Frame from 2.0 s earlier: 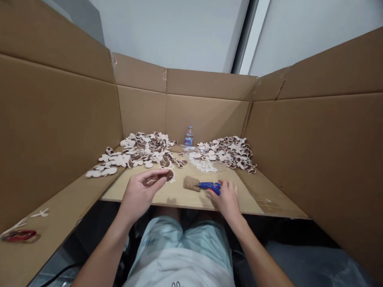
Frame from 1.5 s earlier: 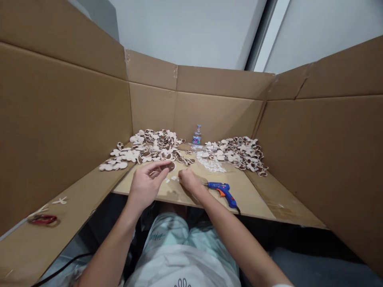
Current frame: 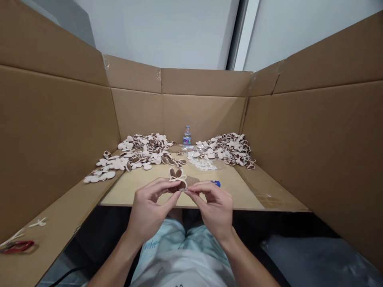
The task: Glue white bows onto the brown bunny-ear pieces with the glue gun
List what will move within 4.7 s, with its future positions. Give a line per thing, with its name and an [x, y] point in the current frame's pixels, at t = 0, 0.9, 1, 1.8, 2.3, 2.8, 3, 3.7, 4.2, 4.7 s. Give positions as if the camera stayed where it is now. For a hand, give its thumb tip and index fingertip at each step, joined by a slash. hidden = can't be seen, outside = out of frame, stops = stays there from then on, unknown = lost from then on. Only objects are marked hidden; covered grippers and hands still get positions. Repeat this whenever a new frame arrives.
brown bunny-ear piece with white bow: [178, 179] [184, 190] [184, 190] [197, 208] [198, 208] [196, 205] [195, 209] [188, 188] [164, 231] [253, 85]
small white label: [184, 191] [186, 198] [187, 200] [195, 222] hidden hidden hidden [188, 197] hidden hidden
left hand: [181, 193]/[182, 184] [185, 199]/[182, 194] [187, 201]/[181, 197] [197, 218]/[195, 211] [199, 222]/[194, 212] [193, 214]/[189, 208] [191, 218]/[187, 211] [188, 194]/[186, 192] [160, 223]/[170, 235] [221, 163]/[225, 140]
right hand: [188, 192]/[189, 192] [196, 213]/[200, 190] [198, 217]/[201, 191] [205, 231]/[199, 201] [202, 238]/[206, 207] [338, 205]/[344, 203] [360, 193]/[359, 196] [228, 179]/[223, 177] [224, 177]/[220, 178] [223, 178]/[220, 179]

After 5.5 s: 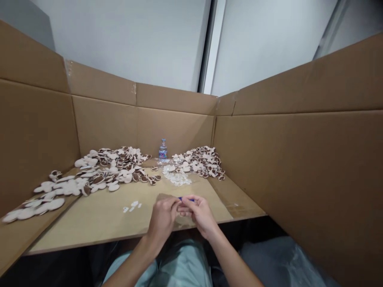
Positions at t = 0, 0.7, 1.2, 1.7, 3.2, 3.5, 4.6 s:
blue hot glue gun: [184, 199] [184, 199] [184, 199] [186, 205] [176, 202] [176, 202] [183, 194]
right hand: [182, 199]/[182, 201] [188, 206]/[185, 204] [194, 200]/[202, 191] [193, 211]/[194, 215] [179, 212]/[183, 208] [181, 211]/[185, 205] [189, 203]/[192, 200]

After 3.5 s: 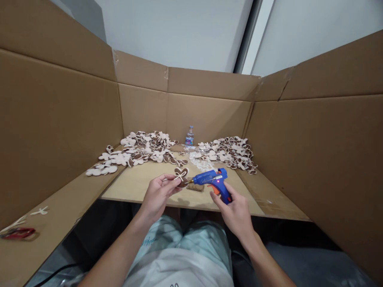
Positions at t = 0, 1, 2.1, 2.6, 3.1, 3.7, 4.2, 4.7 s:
blue hot glue gun: [214, 180] [221, 175] [217, 187] stops
brown bunny-ear piece with white bow: [181, 177] [179, 176] [175, 188] [173, 192] [155, 167] [148, 162] [164, 171] [171, 181]
small white label: hidden hidden hidden hidden hidden [171, 182] [182, 191] [180, 194]
left hand: [182, 179]/[175, 178] [181, 179]/[174, 178] [172, 192]/[175, 169] [171, 195]/[174, 170] [155, 172]/[144, 167] [147, 166]/[146, 163] [162, 184]/[162, 177] [173, 197]/[173, 191]
right hand: [212, 191]/[214, 187] [218, 186]/[220, 184] [183, 192]/[182, 190] unknown

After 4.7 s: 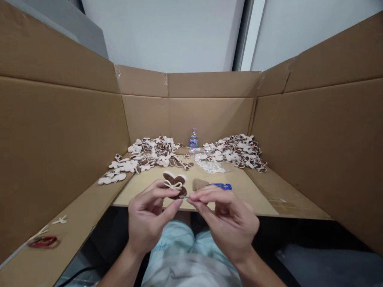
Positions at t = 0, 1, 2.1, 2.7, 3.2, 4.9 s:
brown bunny-ear piece with white bow: [176, 186] [182, 202] [183, 211] [192, 197] [195, 191] hidden
small white label: [185, 198] [182, 218] [178, 229] [195, 210] [198, 199] hidden
left hand: [179, 201]/[178, 195] [177, 216]/[175, 210] [177, 225]/[188, 212] [190, 211]/[186, 204] [195, 201]/[195, 195] [177, 161]/[175, 157]
right hand: [196, 203]/[200, 203] [197, 230]/[202, 200] [186, 233]/[183, 218] [197, 218]/[198, 201] [204, 200]/[203, 187] [229, 191]/[226, 189]

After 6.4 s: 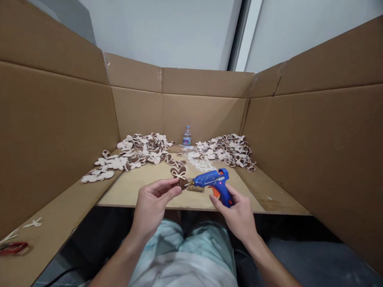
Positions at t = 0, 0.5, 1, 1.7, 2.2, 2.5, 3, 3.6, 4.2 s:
blue hot glue gun: [215, 181] [217, 182] [218, 182] [223, 178] [216, 177] [214, 186] [212, 191] stops
brown bunny-ear piece with white bow: [180, 177] [179, 177] [179, 177] [178, 177] [170, 172] [170, 173] [160, 171] [155, 170] [163, 169]
small white label: hidden hidden hidden hidden hidden hidden hidden [167, 184] [182, 181]
left hand: [182, 189]/[178, 181] [181, 190]/[179, 181] [181, 190]/[178, 182] [181, 188]/[178, 182] [171, 181]/[172, 177] [171, 180]/[170, 176] [160, 175]/[160, 171] [156, 173]/[156, 169] [163, 177]/[162, 174]
right hand: [211, 196]/[212, 192] [214, 196]/[216, 195] [216, 195]/[217, 196] [218, 192]/[218, 189] [216, 185]/[217, 188] [212, 191]/[215, 192] [184, 193]/[182, 189] [165, 182]/[166, 181] [182, 182]/[183, 180]

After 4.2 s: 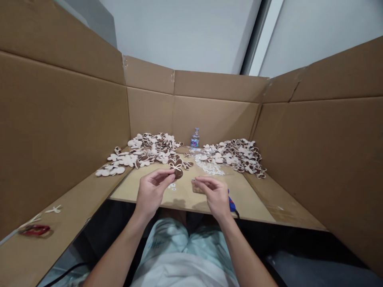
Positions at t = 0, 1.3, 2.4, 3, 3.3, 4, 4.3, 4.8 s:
blue hot glue gun: [231, 203] [231, 203] [231, 203] [229, 186] [232, 180] [234, 178] [231, 181] [232, 183]
brown bunny-ear piece with white bow: [176, 167] [191, 181] hidden hidden hidden hidden hidden hidden
brown bunny-ear piece with white bow: hidden hidden hidden [184, 162] [181, 165] [191, 180] stops
small white label: [193, 181] [192, 191] hidden hidden hidden hidden hidden hidden
left hand: [175, 176]/[175, 173] [189, 191]/[186, 188] [187, 186]/[185, 190] [190, 163]/[187, 161] [185, 163]/[182, 161] [192, 183]/[179, 178] [194, 183]/[182, 181] [193, 184]/[184, 182]
right hand: [193, 182]/[194, 180] [205, 185]/[202, 171] [234, 189]/[236, 173] [227, 198]/[224, 197] [226, 191]/[225, 191] [223, 190]/[226, 184] [222, 194]/[226, 187] [225, 194]/[227, 185]

